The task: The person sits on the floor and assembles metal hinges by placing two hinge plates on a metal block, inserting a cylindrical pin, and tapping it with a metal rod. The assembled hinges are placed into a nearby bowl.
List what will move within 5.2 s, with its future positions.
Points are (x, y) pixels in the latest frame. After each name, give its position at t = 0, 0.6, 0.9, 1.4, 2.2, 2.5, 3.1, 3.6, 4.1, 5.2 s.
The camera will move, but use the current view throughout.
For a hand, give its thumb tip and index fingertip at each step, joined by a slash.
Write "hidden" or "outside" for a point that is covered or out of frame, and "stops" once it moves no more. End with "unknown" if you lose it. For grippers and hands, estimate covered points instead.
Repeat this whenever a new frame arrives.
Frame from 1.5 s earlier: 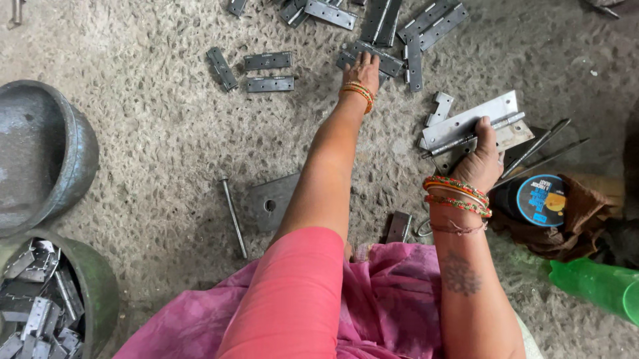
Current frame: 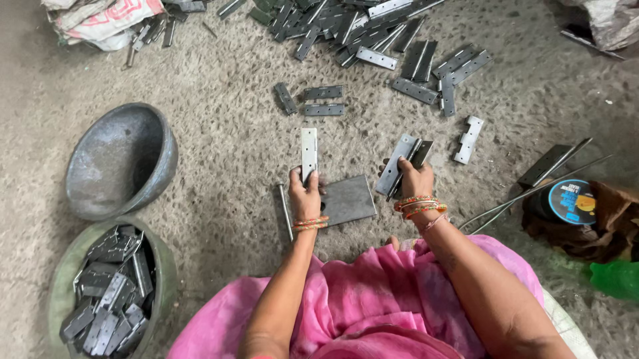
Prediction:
bunch of metal hinges: (404, 165) (382, 193) (341, 214) (363, 213) (362, 211) (365, 211) (368, 217) (397, 191) (395, 190) (380, 196)
steel butt hinge: (310, 154) (314, 204) (311, 214) (342, 210) (344, 210) (345, 210) (333, 213) (324, 192) (322, 195) (324, 188)
left hand: (317, 172)/(314, 172) (317, 221)/(310, 213) (314, 234)/(304, 223) (335, 229)/(336, 221) (332, 228)/(329, 224) (334, 226)/(330, 226) (332, 215)/(332, 217) (321, 196)/(316, 195) (321, 196)/(316, 201) (328, 197)/(331, 203)
right hand: (401, 159)/(398, 158) (373, 191)/(374, 191) (328, 213)/(344, 213) (348, 215)/(355, 213) (349, 220)/(355, 212) (350, 219)/(355, 213) (354, 211)/(359, 210) (386, 184)/(389, 177) (385, 187)/(388, 180) (376, 178)/(370, 185)

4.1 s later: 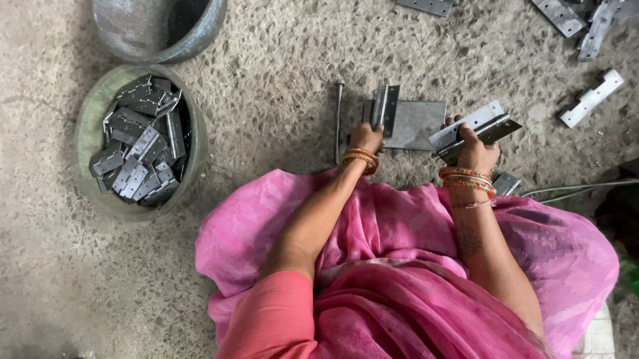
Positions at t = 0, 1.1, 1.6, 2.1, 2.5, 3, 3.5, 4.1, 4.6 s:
bunch of metal hinges: (475, 131) (454, 131) (449, 130) (432, 136) (440, 125) (435, 132) (428, 130) (424, 130) (423, 130)
steel butt hinge: (384, 110) (391, 103) (456, 126) hidden hidden hidden hidden hidden hidden
steel butt hinge: (424, 5) (424, 5) (424, 5) (424, 5) outside (413, 3) (360, 60) (353, 32) (371, 70)
left hand: (382, 111)/(374, 114) (390, 115)/(390, 122) (409, 113)/(385, 123) outside (460, 5)/(459, 2) (439, 24)/(443, 16) (358, 64)/(355, 61) (360, 63)/(350, 54) (372, 96)/(361, 83)
right hand: (466, 123)/(471, 116) (462, 109)/(447, 115) (445, 116)/(442, 113) (423, 124)/(425, 127) (423, 128)/(423, 128) (423, 127)/(425, 130) (419, 121)/(422, 126) (416, 121)/(425, 128) (413, 122)/(415, 124)

